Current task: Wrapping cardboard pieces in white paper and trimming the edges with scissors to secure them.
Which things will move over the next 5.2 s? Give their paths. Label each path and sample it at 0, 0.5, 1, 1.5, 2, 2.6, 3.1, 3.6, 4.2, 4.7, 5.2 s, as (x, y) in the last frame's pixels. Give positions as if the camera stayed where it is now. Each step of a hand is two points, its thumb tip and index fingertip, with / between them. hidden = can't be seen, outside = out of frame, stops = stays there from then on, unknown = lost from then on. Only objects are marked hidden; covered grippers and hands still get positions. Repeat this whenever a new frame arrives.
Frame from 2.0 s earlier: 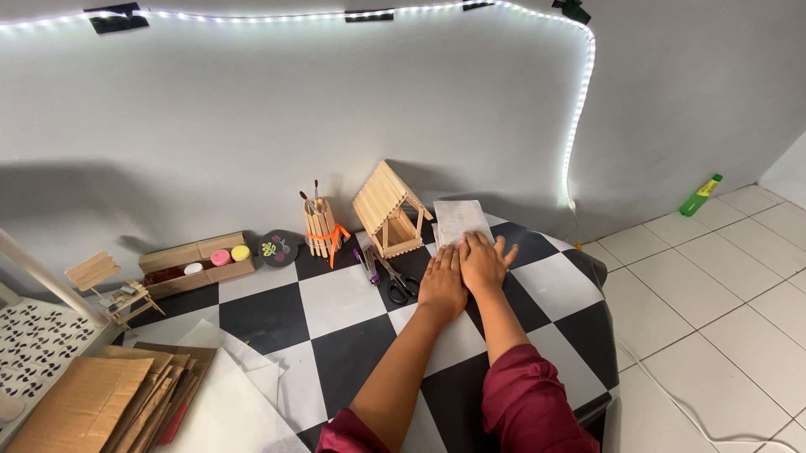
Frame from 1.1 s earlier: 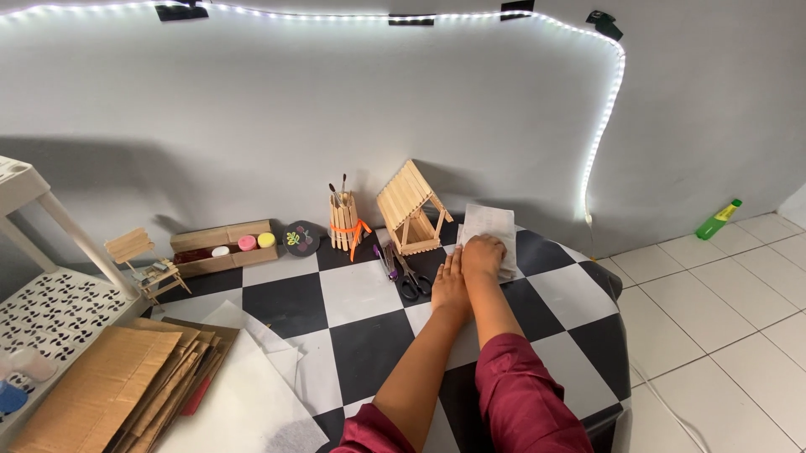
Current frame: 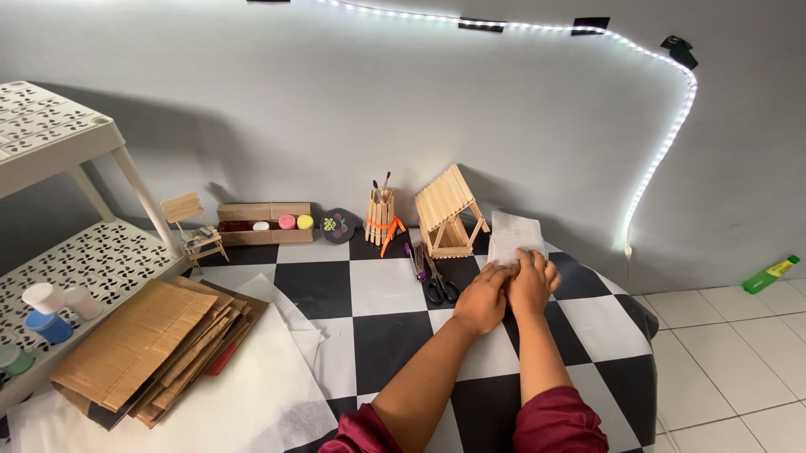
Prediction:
brown cardboard piece: (135, 344) (135, 344) (135, 344) (135, 344) (135, 344) (135, 344) (163, 329) (160, 343) (287, 325) (361, 331) (353, 334)
thin white paper sheet: (246, 390) (246, 390) (246, 390) (246, 390) outside (266, 393) (347, 359) (340, 365) (340, 365) (340, 365) (343, 354)
left hand: (501, 291)/(512, 273) (477, 226)/(501, 208) (334, 253)/(341, 243) (193, 349)/(197, 314) (239, 368)/(248, 352) (223, 369)/(243, 350) (153, 344)/(142, 316) (152, 362)/(126, 327) (247, 324)/(248, 287) (343, 325)/(326, 288) (346, 329)/(333, 297)
right hand: (517, 263)/(518, 252) (415, 276)/(410, 257) (348, 350)/(337, 334) (359, 351)/(351, 342) (264, 373)/(279, 367) (332, 313)/(328, 307) (379, 279)/(375, 272) (220, 376)/(213, 354) (319, 301)/(318, 282) (390, 320)/(391, 310) (385, 321)/(383, 311)

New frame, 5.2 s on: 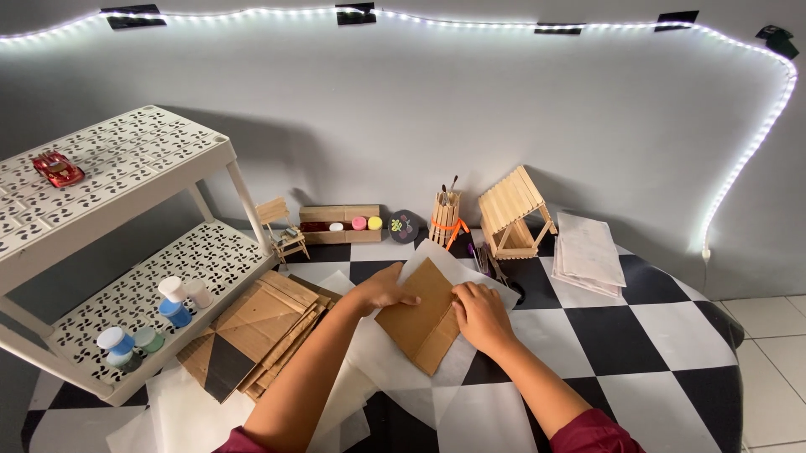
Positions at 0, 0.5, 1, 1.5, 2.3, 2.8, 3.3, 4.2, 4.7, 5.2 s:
brown cardboard piece: (423, 316) (398, 308) (395, 284) (387, 275) (388, 272) (387, 268) (393, 277) (393, 276) (395, 292) (389, 298)
thin white paper sheet: (431, 327) (407, 318) (395, 286) (385, 276) (389, 268) (385, 263) (388, 270) (389, 276) (394, 288) (391, 290)
black-handled scissors: (504, 281) (496, 273) (514, 289) (489, 300) (484, 295) (484, 296) (467, 282) (447, 284) stops
left hand: (425, 308)/(409, 280) (389, 296)/(386, 269) (386, 276)/(365, 248) (373, 271)/(355, 242) (373, 272)/(360, 247) (375, 267)/(356, 242) (372, 274)/(364, 255) (367, 267)/(364, 251) (384, 296)/(380, 279) (377, 292)/(369, 273)
right hand: (456, 304)/(454, 295) (496, 280)/(504, 271) (521, 304)/(527, 298) (492, 313)/(483, 301) (492, 323)/(476, 302) (488, 321)/(474, 302) (444, 299)/(454, 290) (423, 298)/(435, 286) (424, 298)/(439, 276) (429, 306)/(432, 290)

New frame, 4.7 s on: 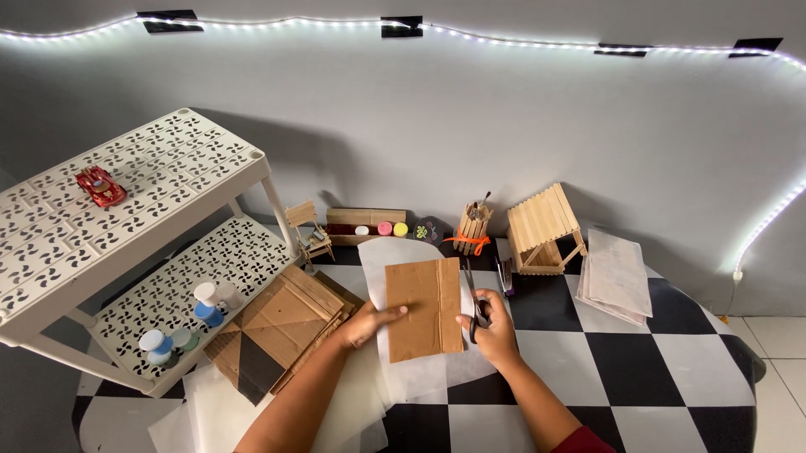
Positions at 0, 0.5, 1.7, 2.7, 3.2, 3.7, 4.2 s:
brown cardboard piece: (423, 308) (417, 314) (426, 353) (425, 322) (423, 314) (430, 315) (437, 314)
thin white paper sheet: (427, 317) (424, 318) (437, 342) (432, 318) (425, 310) (428, 308) (435, 312)
black-handled scissors: (475, 302) (473, 306) (521, 296) (502, 295) (485, 297) (487, 301) (492, 301)
left hand: (412, 313)/(407, 289) (405, 308)/(396, 283) (405, 346)/(415, 311) (406, 307)/(408, 289) (402, 301)/(401, 283) (410, 305)/(407, 285) (414, 324)/(407, 288)
right hand: (454, 317)/(472, 294) (458, 324)/(463, 307) (491, 302)/(508, 279) (486, 291)/(486, 280) (463, 314)/(475, 289) (463, 318)/(473, 301) (468, 310)/(483, 303)

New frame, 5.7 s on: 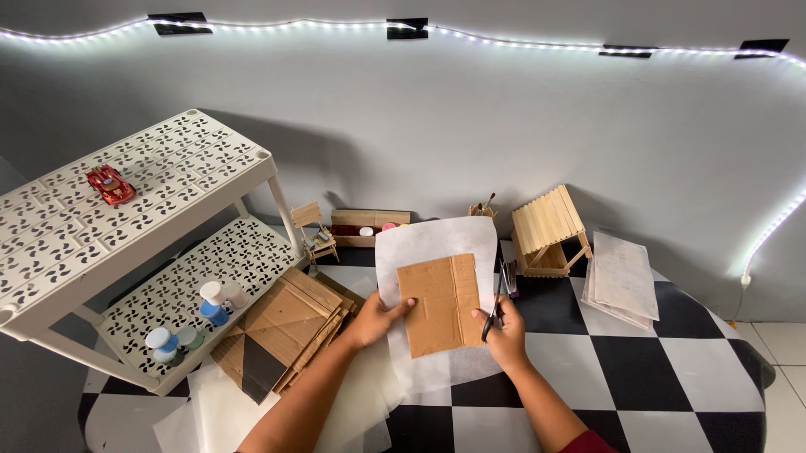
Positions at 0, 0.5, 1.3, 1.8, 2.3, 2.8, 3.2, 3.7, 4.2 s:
brown cardboard piece: (441, 303) (377, 233) (392, 247) (396, 249) (383, 240) (425, 313) (430, 319) (433, 317) (474, 291)
thin white paper sheet: (438, 303) (363, 226) (378, 268) (378, 275) (368, 270) (434, 332) (430, 326) (433, 326) (464, 308)
black-handled scissors: (495, 307) (511, 316) (434, 361) (434, 358) (432, 361) (473, 339) (503, 323) (493, 312) (521, 316)
left hand: (419, 302)/(420, 291) (358, 266)/(353, 255) (372, 283)/(359, 265) (376, 286)/(360, 266) (364, 277)/(345, 260) (400, 294)/(403, 279) (406, 302)/(408, 304) (408, 293)/(412, 277) (367, 271)/(419, 281)
right hand: (473, 312)/(484, 306) (484, 319)/(483, 316) (434, 375)/(422, 382) (433, 371)/(423, 382) (436, 376)/(420, 386) (482, 341)/(427, 340) (510, 308)/(459, 293) (455, 326)/(467, 308) (483, 307)/(494, 290)

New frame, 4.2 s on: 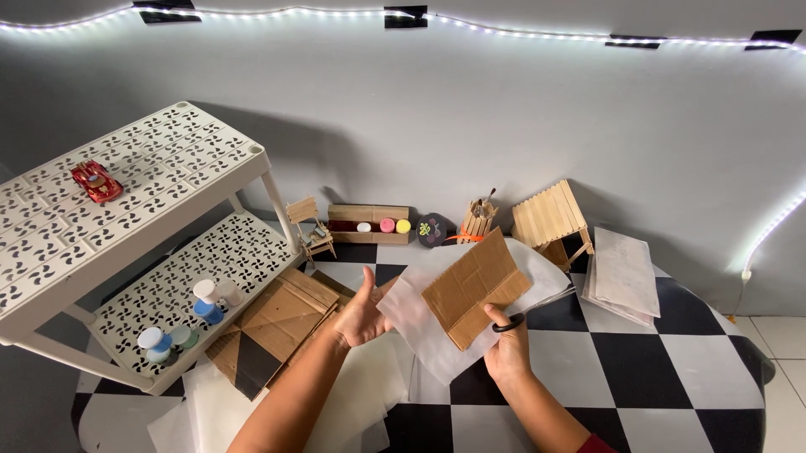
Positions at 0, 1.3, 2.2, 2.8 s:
brown cardboard piece: (476, 288) (474, 283) (460, 267) (403, 214)
thin white paper sheet: (466, 306) (457, 306) (444, 294) (366, 270)
black-handled scissors: (524, 313) (526, 314) (519, 305) (442, 349)
left hand: (366, 268)/(420, 278) (421, 296)/(415, 278) (415, 286)/(393, 260) (359, 251)/(342, 226)
right hand: (485, 305)/(496, 287) (485, 307)/(506, 290) (481, 308)/(494, 310) (459, 379)/(447, 380)

